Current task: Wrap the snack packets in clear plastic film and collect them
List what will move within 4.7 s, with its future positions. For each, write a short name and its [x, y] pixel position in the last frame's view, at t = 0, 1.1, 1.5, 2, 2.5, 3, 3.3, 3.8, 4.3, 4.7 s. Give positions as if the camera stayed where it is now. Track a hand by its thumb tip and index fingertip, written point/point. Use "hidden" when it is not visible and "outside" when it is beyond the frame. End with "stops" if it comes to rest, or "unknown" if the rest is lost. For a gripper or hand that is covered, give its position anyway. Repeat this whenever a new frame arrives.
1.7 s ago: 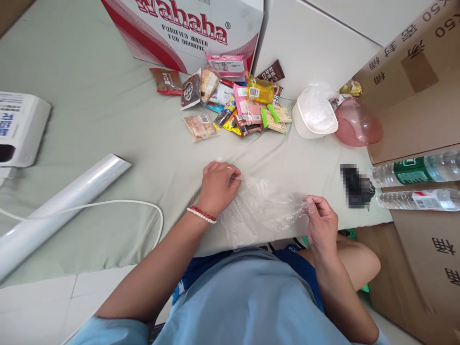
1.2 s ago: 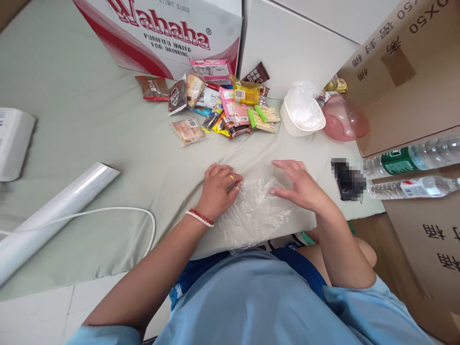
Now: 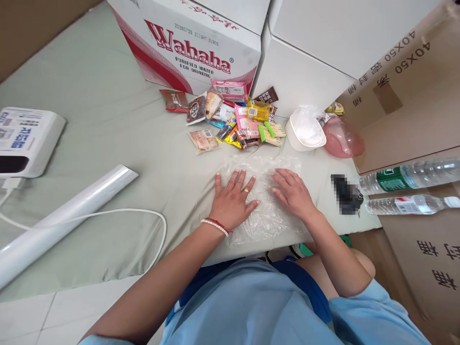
green-edged cracker packets: [272, 132] [269, 134] [285, 158] [272, 196] [269, 188] [274, 186] [259, 188] stops
left hand: [258, 200]/[255, 178] [256, 196]/[251, 177] [255, 196]/[252, 177] [251, 196]/[249, 174] [254, 196]/[249, 175] [243, 188]/[245, 174] stops
right hand: [279, 187]/[274, 178] [272, 146]/[267, 127] [285, 164]/[279, 154] [277, 194]/[264, 187] [274, 199]/[267, 182] [280, 196]/[270, 178] [270, 195]/[257, 178] [268, 194]/[260, 180] stops

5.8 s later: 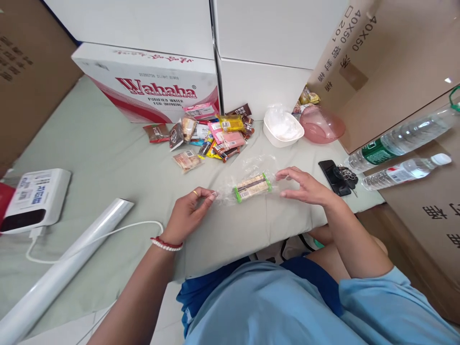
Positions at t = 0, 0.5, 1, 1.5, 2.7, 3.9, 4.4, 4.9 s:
left hand: [216, 196]/[214, 198] [211, 187]/[209, 191] [207, 183]/[205, 186] [240, 191]/[246, 181] [239, 194]/[241, 198] [227, 189]/[219, 170] [219, 196]/[223, 199] [221, 192]/[214, 183]
right hand: [279, 191]/[275, 180] [271, 170]/[269, 167] [243, 196]/[237, 186] [247, 194]/[238, 185] [250, 191]/[242, 192] [250, 193]/[241, 194] [246, 192]/[241, 193] [242, 202]/[238, 199]

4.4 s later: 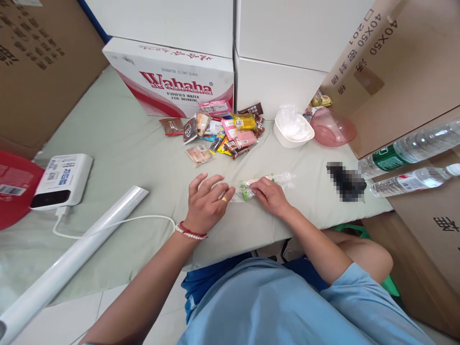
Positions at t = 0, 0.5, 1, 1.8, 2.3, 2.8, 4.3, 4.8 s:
clear plastic film sheet: [259, 187] [256, 187] [263, 183] [263, 181] [256, 181] [253, 184] hidden [320, 129]
green-edged cracker packets: [255, 189] [256, 188] [257, 184] [260, 182] [256, 181] [253, 184] hidden [320, 129]
left hand: [229, 191]/[233, 194] [230, 187]/[224, 178] [249, 189]/[248, 190] [262, 200]/[265, 185] [262, 201]/[266, 185] [254, 185]/[250, 180] [263, 195]/[264, 198] [263, 194]/[264, 198]
right hand: [255, 189]/[250, 190] [250, 198]/[246, 195] [254, 196]/[245, 197] [280, 172]/[286, 170] [267, 174]/[268, 177] [261, 179]/[259, 182] unknown

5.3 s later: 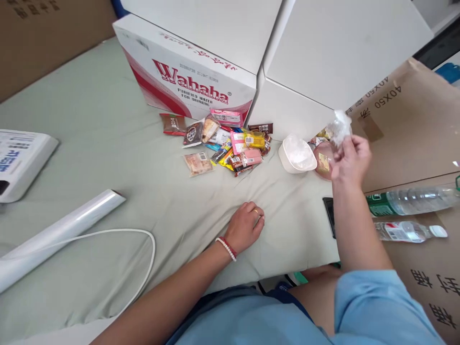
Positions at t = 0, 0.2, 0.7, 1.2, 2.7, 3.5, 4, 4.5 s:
clear plastic film sheet: [339, 127] [270, 192] [266, 214] [273, 220] [276, 214] [272, 218] [272, 211] [255, 208]
left hand: [263, 217]/[264, 219] [270, 217]/[266, 202] [270, 223]/[261, 211] [263, 213]/[257, 209] [250, 197]/[244, 197] [259, 216]/[247, 212] [263, 230]/[254, 235] [224, 186]/[231, 180]
right hand: [346, 140]/[347, 141] [282, 201]/[285, 200] [271, 222]/[276, 209] [279, 224]/[278, 217] [294, 213]/[295, 213] [305, 209]/[297, 204] [281, 203]/[278, 200] [278, 205]/[279, 209]

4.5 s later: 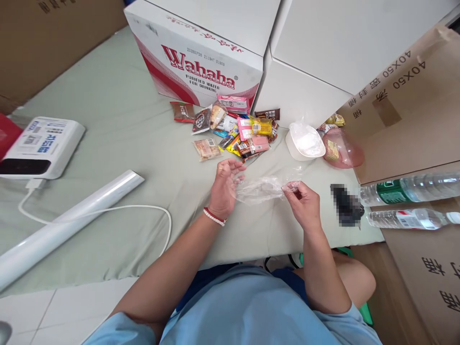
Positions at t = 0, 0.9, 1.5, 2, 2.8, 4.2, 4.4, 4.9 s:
clear plastic film sheet: [260, 189] [259, 191] [259, 195] [255, 202] [261, 210] [256, 207] stops
dark brown snack packets: [268, 115] [268, 115] [268, 115] [268, 115] [268, 115] [276, 128] [274, 132] [275, 121]
left hand: [230, 165]/[237, 162] [236, 172]/[233, 177] [242, 176]/[242, 180] [216, 184]/[209, 179] [256, 188]/[254, 177] [253, 184]/[253, 172] stops
right hand: [283, 187]/[284, 192] [296, 214]/[297, 212] [290, 194]/[289, 196] [294, 198]/[294, 203] [286, 196]/[283, 186] [272, 130]/[275, 135] [272, 127]/[273, 135] [270, 122]/[273, 124]

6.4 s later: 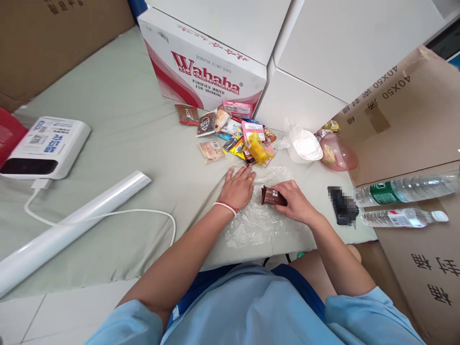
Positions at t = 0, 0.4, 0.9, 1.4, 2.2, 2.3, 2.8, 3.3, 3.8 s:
clear plastic film sheet: [259, 211] [259, 211] [259, 211] [266, 207] [265, 192] [263, 191] [259, 189] [255, 193] [263, 203]
dark brown snack packets: [273, 196] [263, 197] [267, 197] [273, 202] [273, 202] [273, 202] [270, 199] [261, 202] [258, 203]
left hand: [253, 184]/[255, 174] [251, 180]/[255, 171] [249, 180]/[253, 173] [252, 246]/[252, 225] [235, 188]/[235, 189] [233, 187]/[234, 189] [252, 207]/[263, 204] [251, 208]/[261, 204] [233, 180]/[225, 171]
right hand: [274, 205]/[268, 190] [264, 206]/[258, 189] [278, 204]/[275, 193] [289, 235]/[287, 234] [292, 191]/[290, 194] [288, 189]/[286, 193] [258, 180]/[258, 174] [268, 199]/[263, 203] [264, 212]/[250, 209]

